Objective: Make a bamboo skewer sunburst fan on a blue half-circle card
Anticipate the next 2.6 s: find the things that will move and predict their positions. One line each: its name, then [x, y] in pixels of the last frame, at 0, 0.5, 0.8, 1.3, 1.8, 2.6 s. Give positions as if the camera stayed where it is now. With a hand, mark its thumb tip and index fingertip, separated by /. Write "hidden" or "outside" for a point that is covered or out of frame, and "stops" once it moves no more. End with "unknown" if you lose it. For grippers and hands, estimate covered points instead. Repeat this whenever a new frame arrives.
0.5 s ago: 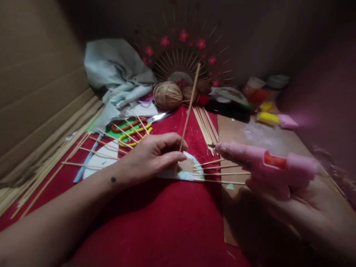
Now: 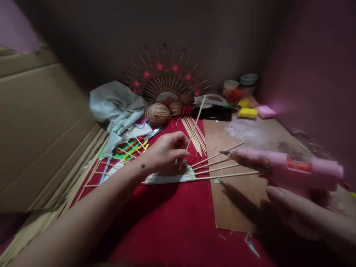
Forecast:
pink hot glue gun: [255, 177] [308, 201] [310, 201] [307, 201] [304, 202] [303, 201]
bamboo skewer: [193, 132] [209, 137] [211, 139] [211, 142] [213, 146] [214, 149]
left hand: [189, 155]/[187, 150] [201, 153]/[195, 157] [203, 154]/[198, 157] [202, 154]/[199, 156] [203, 154]/[199, 159] [204, 155]/[199, 160]

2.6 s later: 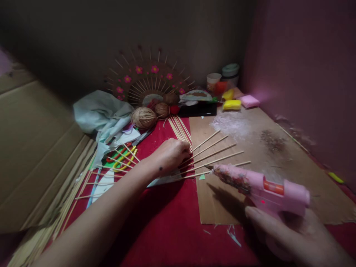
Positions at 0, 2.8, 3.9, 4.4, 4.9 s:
pink hot glue gun: [268, 193] [281, 161] stops
left hand: [189, 154]/[186, 159] [166, 185]/[162, 165] [169, 183]/[166, 170] [168, 181]/[172, 170] [167, 180]/[172, 171]

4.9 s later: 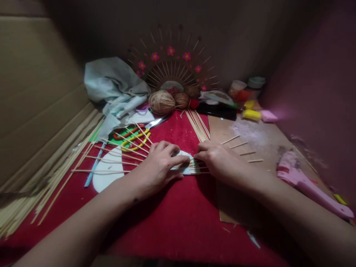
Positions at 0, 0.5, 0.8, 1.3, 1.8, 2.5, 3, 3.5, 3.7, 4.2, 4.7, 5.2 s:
pink hot glue gun: [295, 175] [295, 175] [295, 175] [295, 175] [295, 175] [295, 175] [290, 173] outside [322, 116] [267, 126] [268, 126] [275, 125]
left hand: [183, 171]/[189, 163] [182, 171]/[189, 162] [181, 170]/[188, 162] [181, 171]/[189, 161] [183, 170]/[190, 162] [176, 153]/[176, 153] [178, 152]/[175, 153] [173, 146]/[175, 145] [178, 141]/[180, 142] [200, 136]/[197, 140] [200, 129]/[197, 130] [193, 95]/[193, 95]
right hand: [199, 161]/[199, 167] [200, 160]/[200, 167] [199, 159]/[200, 167] [205, 162]/[197, 165] [204, 166]/[195, 166] [254, 160]/[240, 154] [300, 181]/[294, 156] [330, 164]/[319, 157] [312, 125]/[304, 113] [260, 136]/[249, 133] [260, 136]/[250, 135] [269, 135]/[254, 129]

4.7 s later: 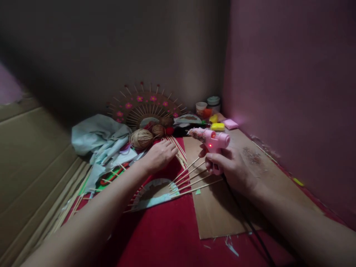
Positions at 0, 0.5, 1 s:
pink hot glue gun: [214, 142] [217, 141] [203, 164]
bamboo skewer: hidden [155, 140] [144, 137]
left hand: [175, 154]/[174, 155] [154, 135]/[155, 134] [148, 156]/[147, 153]
right hand: [205, 154]/[203, 153] [209, 152]/[204, 148] [195, 176]/[182, 165]

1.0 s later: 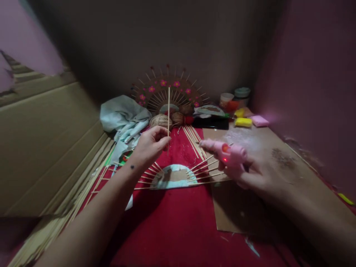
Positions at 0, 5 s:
pink hot glue gun: [229, 156] [219, 173]
bamboo skewer: [169, 119] [169, 136]
left hand: [171, 139]/[170, 137] [169, 162]/[170, 162]
right hand: [223, 167]/[210, 153] [203, 184]/[195, 170]

